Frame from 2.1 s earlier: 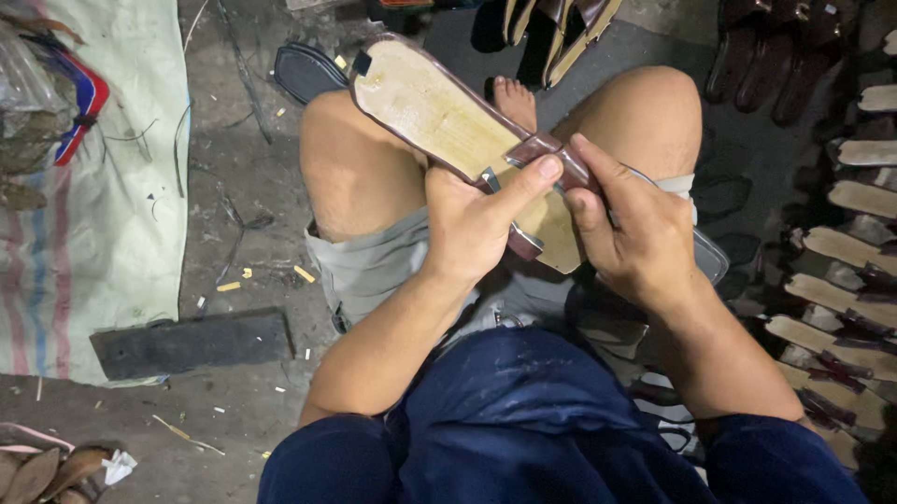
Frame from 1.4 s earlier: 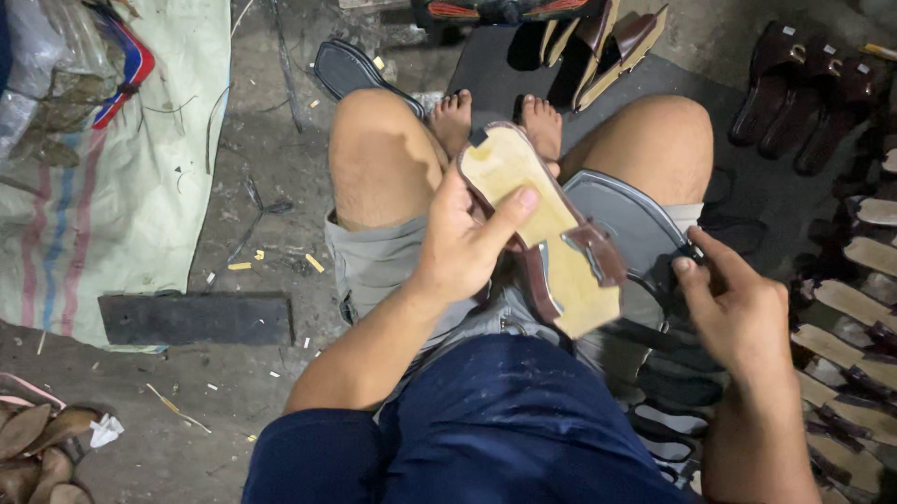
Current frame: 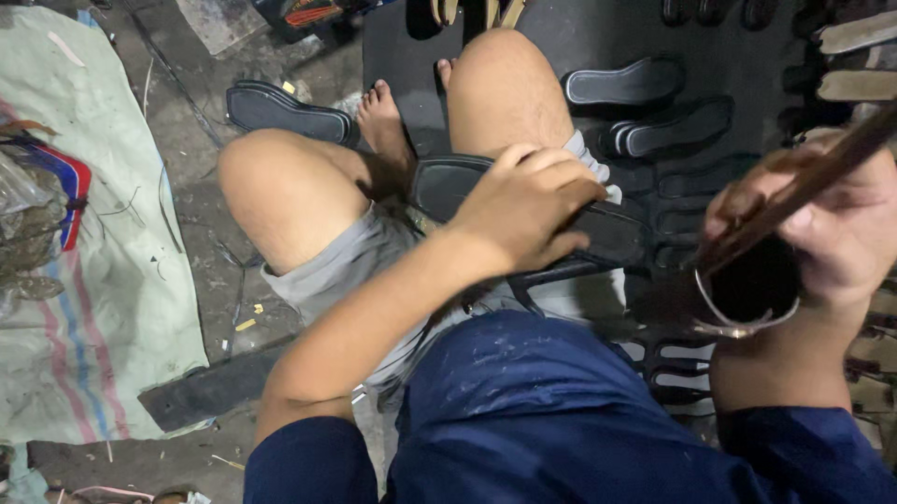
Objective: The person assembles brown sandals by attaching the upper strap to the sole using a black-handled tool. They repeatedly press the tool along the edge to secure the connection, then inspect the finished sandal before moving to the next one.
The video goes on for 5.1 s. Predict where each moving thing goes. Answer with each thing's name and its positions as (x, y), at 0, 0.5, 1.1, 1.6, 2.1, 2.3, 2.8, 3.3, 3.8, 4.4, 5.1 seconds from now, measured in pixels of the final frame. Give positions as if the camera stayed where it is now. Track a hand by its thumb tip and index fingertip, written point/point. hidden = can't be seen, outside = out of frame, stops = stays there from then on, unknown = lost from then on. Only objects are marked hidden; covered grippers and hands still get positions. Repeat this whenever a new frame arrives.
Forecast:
brown sandal upper with gold buckle: (785, 210) (722, 239) (514, 298) (477, 299) (476, 296) (476, 296) (478, 298) (474, 291) (542, 173) (526, 229) (501, 260)
black rubber sole: (530, 210) (438, 223) (401, 278) (368, 263) (400, 251) (401, 249) (407, 238) (380, 236) (479, 155) (472, 217) (444, 208)
left hand: (583, 233)/(604, 185) (483, 213)/(391, 83) (396, 261)/(416, 194) (394, 267)/(406, 206) (392, 267)/(405, 205) (395, 267)/(405, 206) (409, 263)/(415, 211) (405, 231)/(388, 204) (416, 271)/(372, 228) (509, 291)/(522, 265) (502, 347)/(477, 200)
right hand: (787, 216)/(792, 166) (731, 266)/(748, 203) (544, 291)/(527, 242) (524, 287)/(507, 244) (523, 287)/(505, 241) (523, 288)/(505, 242) (520, 292)/(501, 245) (547, 295)/(521, 247) (620, 123)/(632, 96) (548, 160)/(552, 161) (505, 224)/(528, 198)

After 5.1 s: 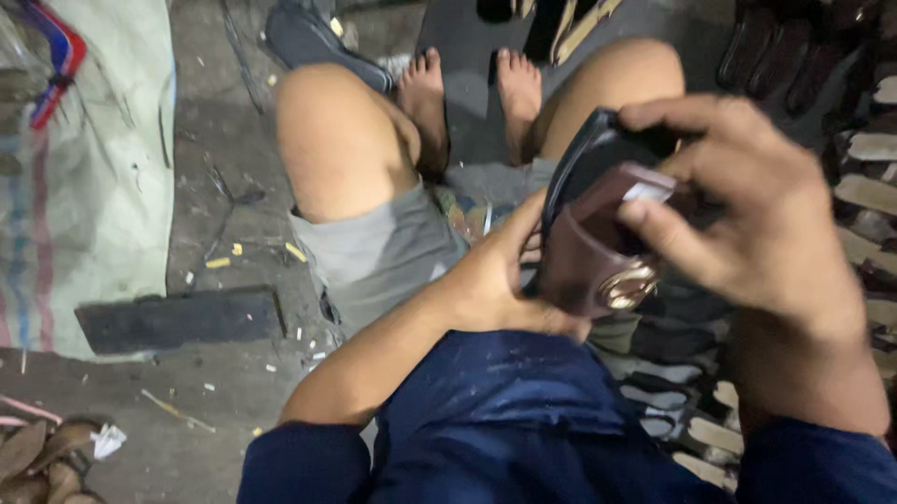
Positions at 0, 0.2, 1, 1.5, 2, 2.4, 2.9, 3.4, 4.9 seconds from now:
brown sandal upper with gold buckle: (600, 245) (583, 269) (577, 275) (574, 279) (555, 208) (562, 175) (623, 45) (564, 10) (461, 248)
black rubber sole: (577, 175) (579, 181) (567, 192) (566, 202) (567, 128) (529, 127) (581, 116) (547, 53) (436, 229)
black-handled hammer: (590, 295) (590, 295) (590, 295) (590, 295) (590, 295) (590, 295) (590, 295) (590, 295) (625, 398)
left hand: (573, 334)/(573, 180) (542, 345)/(562, 126) (534, 247)/(554, 174) (526, 253)/(543, 197) (459, 166)/(443, 128) (535, 159)/(523, 139) (603, 146)/(600, 49) (544, 45)/(533, 31) (419, 180)/(396, 120)
right hand: (627, 208)/(660, 186) (611, 224)/(645, 198) (610, 224)/(634, 190) (634, 230)/(663, 179) (657, 222)/(639, 112) (603, 168)/(626, 147) (649, 82)/(635, 77) (593, 38)/(595, 27) (643, 439)/(608, 453)

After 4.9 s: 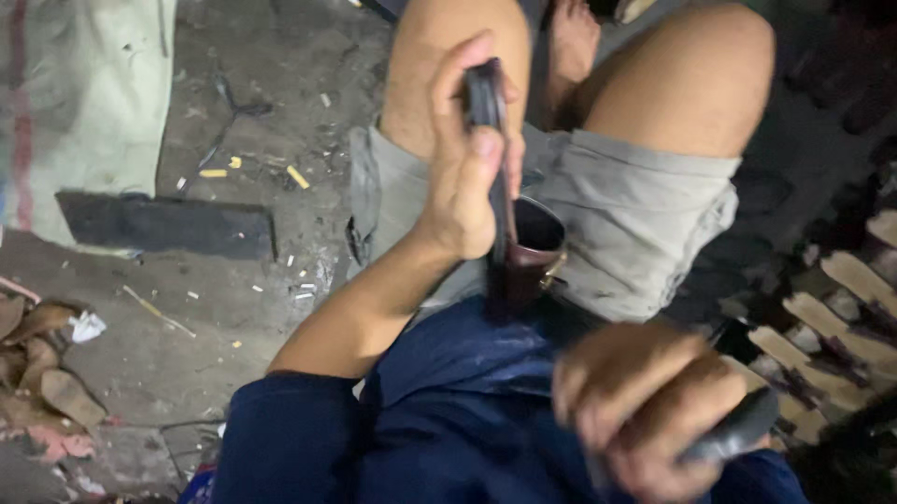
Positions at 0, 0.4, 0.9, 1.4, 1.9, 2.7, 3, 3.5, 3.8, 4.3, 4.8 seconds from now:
brown sandal upper with gold buckle: (516, 224) (503, 190) (503, 184) (515, 198) (523, 218) (666, 165) (793, 156) (771, 144) (709, 186) (581, 117) (563, 94)
black rubber sole: (491, 196) (486, 185) (490, 178) (499, 190) (509, 209) (618, 184) (690, 298) (742, 124) (678, 186) (549, 127) (531, 118)
black-handled hammer: (694, 441) (590, 268) (599, 239) (619, 255) (625, 208) (784, 280) (816, 355) (822, 356) (740, 352) (660, 338) (636, 283)
left hand: (488, 134)/(470, 49) (484, 127)/(467, 49) (476, 122)/(461, 50) (470, 89)/(493, 59) (484, 106)/(506, 78) (632, 43)/(634, 144) (744, 228)/(699, 241) (741, 324)/(747, 253) (649, 296)/(659, 159) (555, 172)/(544, 119) (503, 207)/(484, 86)
right hand: (711, 494)/(653, 489) (531, 245)/(545, 229) (531, 244)/(536, 221) (555, 243)/(567, 228) (543, 186)/(557, 169) (669, 249)/(696, 224) (698, 312)/(730, 292) (704, 318)/(729, 300) (653, 333)/(674, 319) (590, 312)/(608, 299) (567, 261)/(581, 247)

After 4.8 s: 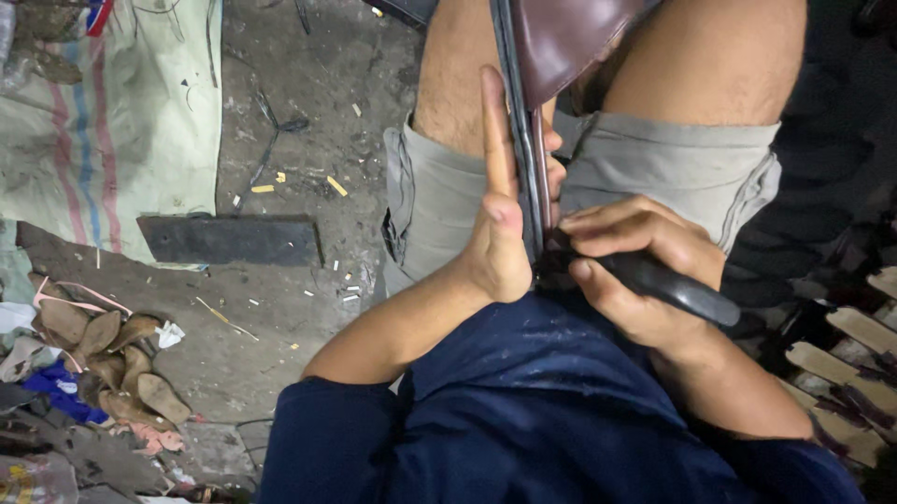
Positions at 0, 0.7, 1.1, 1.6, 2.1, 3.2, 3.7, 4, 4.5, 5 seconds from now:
brown sandal upper with gold buckle: (549, 84) (536, 70) (529, 188) (544, 211) (542, 213) (545, 226) (560, 245) (576, 260) (597, 262) (585, 235)
black rubber sole: (519, 112) (499, 91) (489, 154) (511, 188) (501, 198) (513, 232) (529, 243) (546, 251) (559, 243) (564, 234)
black-handled hammer: (645, 276) (653, 135) (635, 233) (629, 281) (624, 274) (633, 318) (687, 320) (690, 330) (753, 316) (692, 312)
left hand: (488, 208)/(476, 83) (545, 224)/(494, 106) (499, 167)/(435, 58) (517, 205)/(482, 97) (495, 200)/(467, 98) (472, 120)/(519, 124) (478, 128)/(536, 171) (504, 151)/(548, 193) (538, 119)/(586, 191) (547, 103)/(579, 187)
right hand: (573, 256)/(586, 241) (569, 149)/(575, 131) (571, 247)/(579, 232) (571, 282)/(580, 265) (559, 289)/(569, 266) (560, 281)/(586, 267) (590, 295)/(626, 278) (598, 305)/(630, 283) (647, 310)/(675, 281) (607, 276)/(647, 264)

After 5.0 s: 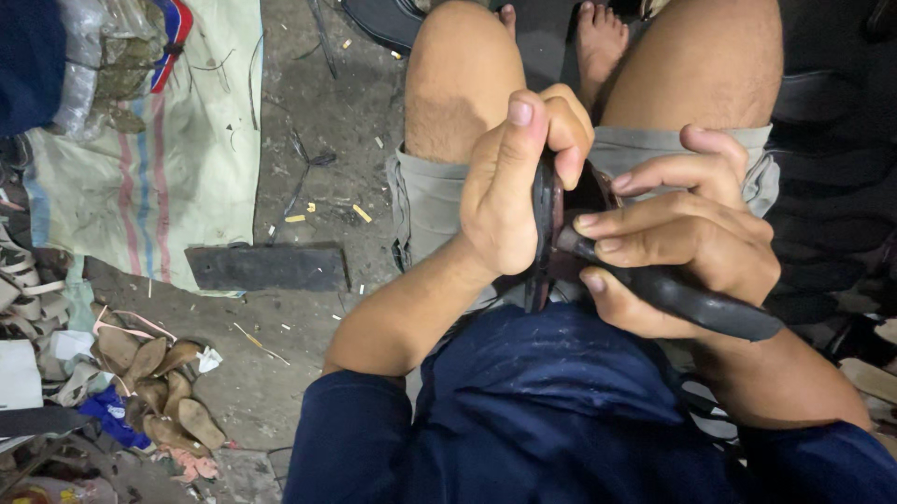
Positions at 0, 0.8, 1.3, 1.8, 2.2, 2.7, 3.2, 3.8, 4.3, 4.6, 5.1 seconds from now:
brown sandal upper with gold buckle: (561, 224) (718, 199) (716, 274) (711, 192) (600, 224) (615, 203) (585, 180) (553, 172) (549, 151) (536, 206) (514, 210)
black rubber sole: (542, 224) (642, 301) (663, 303) (656, 154) (570, 204) (578, 188) (555, 160) (529, 159) (517, 131) (512, 163) (478, 173)
black-handled hammer: (666, 291) (858, 374) (849, 413) (830, 389) (690, 391) (671, 376) (663, 309) (640, 253) (638, 234) (655, 284) (604, 301)
left hand: (512, 110)/(557, 186) (678, 237)/(681, 218) (619, 315)/(710, 177) (620, 408)/(702, 275) (529, 194)/(552, 143) (480, 283)/(540, 123) (517, 335)/(512, 132) (539, 306)/(503, 146) (525, 147)/(511, 89) (522, 171)/(483, 76) (509, 175)/(437, 102)
right hand: (588, 264)/(621, 249) (701, 325)/(744, 292) (693, 365)/(731, 340) (691, 347)/(718, 321) (597, 369)/(615, 349) (593, 355)/(617, 338) (602, 296)/(619, 279) (577, 268)/(584, 246) (597, 267)/(601, 243) (598, 303)/(600, 280) (546, 294)/(555, 274)

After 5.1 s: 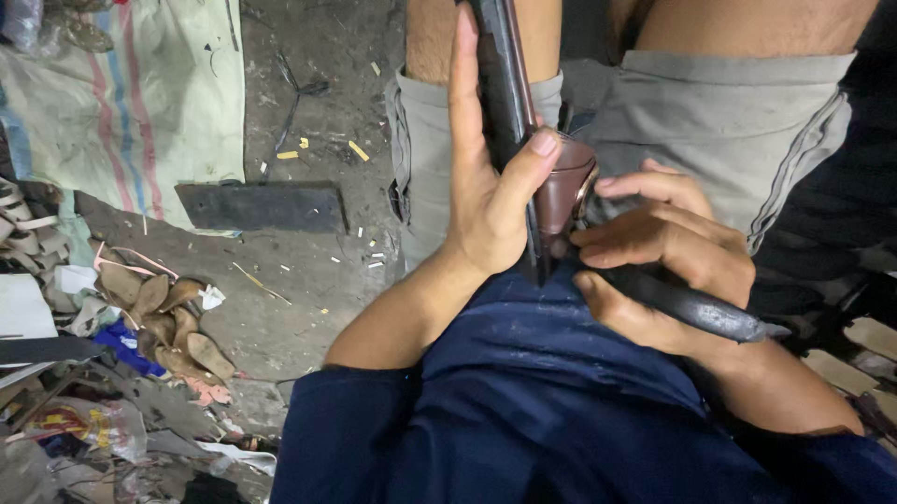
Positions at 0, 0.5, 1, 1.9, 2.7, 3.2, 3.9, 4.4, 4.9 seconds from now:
brown sandal upper with gold buckle: (554, 175) (558, 160) (550, 172) (544, 168) (563, 175) (582, 187) (595, 192) (602, 193) (582, 242)
black rubber sole: (510, 126) (515, 117) (517, 123) (517, 128) (538, 127) (564, 152) (577, 158) (584, 159) (597, 207)
black-handled hammer: (666, 295) (661, 259) (655, 284) (654, 274) (728, 268) (767, 258) stops
left hand: (551, 131)/(460, 26) (551, 149)/(462, 49) (535, 157)/(477, 70) (532, 150)/(473, 60) (528, 120)/(502, 27) (566, 149)/(546, 53) (576, 167)/(558, 67) (581, 170)/(560, 67) (625, 155)/(665, 155)
right hand: (586, 278)/(600, 256) (575, 255)/(588, 236) (580, 269)/(602, 248) (583, 249)/(606, 235) (698, 264)/(688, 202) (604, 278)/(611, 260) (622, 288)/(627, 280) (619, 287)/(628, 281) (664, 247)/(726, 188)

